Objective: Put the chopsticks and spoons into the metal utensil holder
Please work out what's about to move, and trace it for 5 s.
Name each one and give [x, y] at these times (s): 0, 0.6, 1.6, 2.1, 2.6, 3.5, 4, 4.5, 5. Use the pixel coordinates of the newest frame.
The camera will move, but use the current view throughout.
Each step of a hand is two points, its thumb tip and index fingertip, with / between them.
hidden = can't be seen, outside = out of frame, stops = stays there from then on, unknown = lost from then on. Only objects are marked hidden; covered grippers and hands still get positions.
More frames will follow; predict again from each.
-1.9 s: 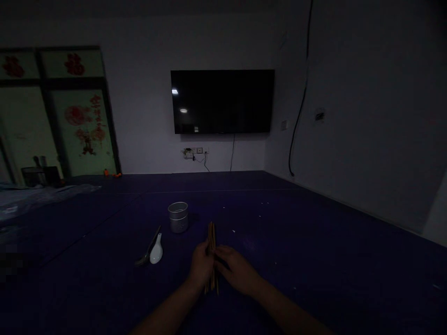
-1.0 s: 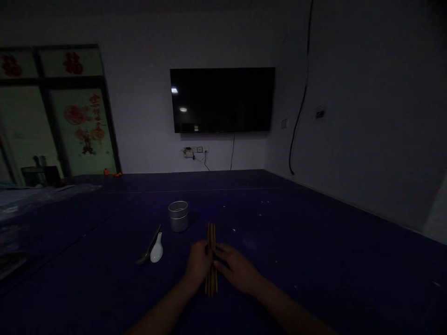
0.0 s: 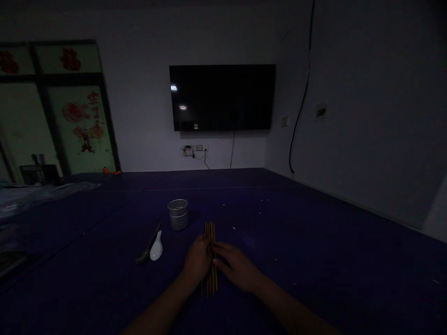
left hand: [209, 249]/[217, 244] [208, 250]/[217, 243] [209, 249]/[215, 248] [209, 249]/[216, 247] [210, 248]/[213, 247] stops

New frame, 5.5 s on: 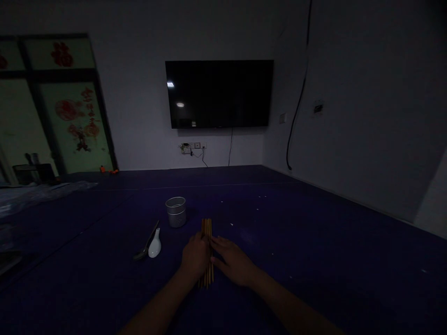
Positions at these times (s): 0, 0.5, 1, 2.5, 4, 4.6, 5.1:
bundle of wooden chopsticks: [207, 252] [207, 252] [207, 251] [200, 238] stops
metal spoon: [147, 246] [147, 246] [147, 246] [152, 233] [216, 242] [219, 245] [212, 243]
left hand: [207, 245]/[209, 243] [207, 244]/[209, 241] [205, 243]/[209, 242] [150, 236]/[149, 238] [212, 232]/[214, 230] [211, 252]/[217, 240] [205, 250]/[211, 239]
right hand: [210, 261]/[207, 241] [210, 259]/[206, 242] [210, 260]/[206, 242] [211, 253]/[205, 242] [214, 245]/[210, 241] [222, 252]/[218, 258] [214, 250]/[212, 255]

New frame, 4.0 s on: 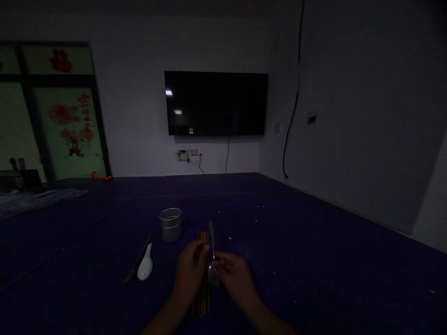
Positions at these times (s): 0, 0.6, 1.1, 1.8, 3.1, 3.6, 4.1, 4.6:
metal spoon: [136, 262] [136, 262] [136, 262] hidden [213, 254] [209, 261] [221, 242] [219, 252]
left hand: [209, 249]/[210, 245] [207, 269]/[214, 256] [200, 267]/[207, 254] [156, 233]/[153, 235] [199, 263]/[207, 252] [201, 262]/[207, 254] [189, 243]/[188, 247] [165, 241]/[162, 249]
right hand: [211, 263]/[206, 257] [219, 270]/[215, 277] [211, 267]/[208, 273] [215, 259]/[211, 260] [207, 267]/[198, 265] [210, 257]/[198, 254] [221, 250]/[215, 259] [218, 255]/[215, 268]

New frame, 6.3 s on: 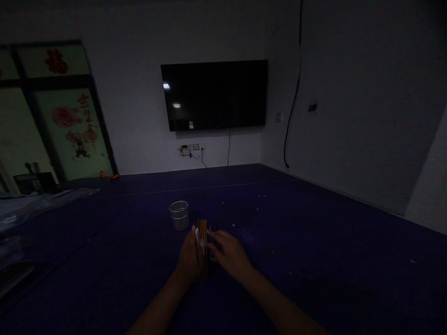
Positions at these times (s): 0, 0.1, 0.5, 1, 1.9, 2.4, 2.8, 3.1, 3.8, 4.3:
white ceramic spoon: [199, 239] [204, 241] [218, 229] [231, 242] [226, 240] [224, 237] [226, 237] [222, 237] [217, 236] [218, 239]
left hand: [199, 241]/[198, 226] [205, 245]/[206, 230] [207, 242]/[206, 223] [222, 265]/[219, 243] [215, 260]/[212, 243] [216, 266]/[213, 241] [215, 266]/[213, 241] [213, 265]/[211, 240] [213, 269]/[208, 238] [213, 263]/[209, 239]
right hand: [210, 245]/[204, 233] [208, 248]/[199, 242] [221, 230]/[217, 237] [241, 245]/[236, 247] [224, 247]/[221, 237] [221, 257]/[219, 241] [221, 256]/[220, 242] [216, 253]/[216, 241] [212, 249]/[212, 239] [221, 246]/[214, 245]

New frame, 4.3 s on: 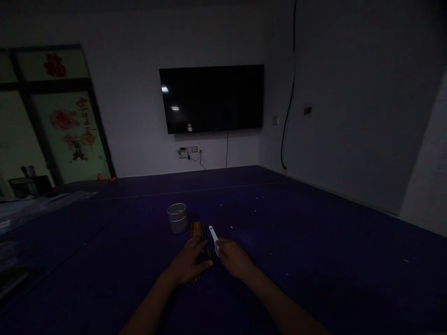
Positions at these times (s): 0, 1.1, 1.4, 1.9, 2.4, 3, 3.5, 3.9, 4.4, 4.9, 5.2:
metal utensil holder: [177, 218] [177, 218] [178, 219] [191, 220] [248, 214] [250, 219] stops
left hand: [211, 266]/[207, 242] [187, 230]/[185, 215] [175, 225]/[171, 211] [187, 234]/[192, 230] [200, 237]/[201, 228] [190, 241]/[188, 236] [189, 243]/[190, 238] [188, 243]/[190, 243] [192, 243]/[192, 243] stops
right hand: [219, 249]/[212, 248] [212, 247]/[212, 241] [213, 242]/[214, 235] [216, 240]/[223, 213] [236, 221]/[250, 209] [242, 225]/[254, 215] [241, 225]/[255, 215] [241, 220]/[273, 207] [211, 251]/[207, 249] [217, 246]/[212, 243] [226, 247]/[215, 243]

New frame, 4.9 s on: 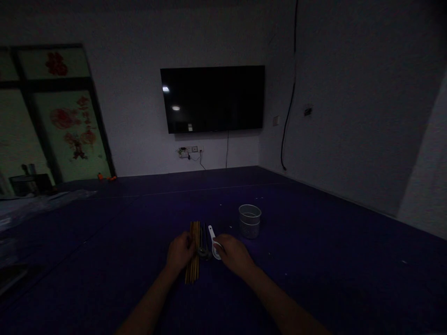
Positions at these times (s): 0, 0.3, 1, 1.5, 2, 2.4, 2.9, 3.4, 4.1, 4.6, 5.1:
small bunch of brown chopsticks: hidden hidden hidden hidden [188, 248] [185, 250] [184, 251] [183, 250] [193, 232] [217, 237] [226, 232]
left hand: [192, 244]/[192, 243] [191, 243]/[192, 243] [191, 244]/[192, 243] [187, 245]/[190, 244] [189, 241]/[184, 245] [190, 243]/[183, 250] [187, 244]/[184, 251] [187, 246]/[184, 252] [191, 233]/[189, 239] [210, 247]/[209, 252] [209, 245]/[204, 249]
right hand: [216, 246]/[210, 242] [225, 247]/[214, 243] [217, 252]/[216, 255] [215, 249]/[213, 247] [216, 249]/[213, 245] [218, 251]/[211, 245] [216, 253]/[209, 246] [217, 252]/[210, 246] [212, 239]/[209, 230] [214, 236]/[211, 245] [230, 223]/[223, 228]

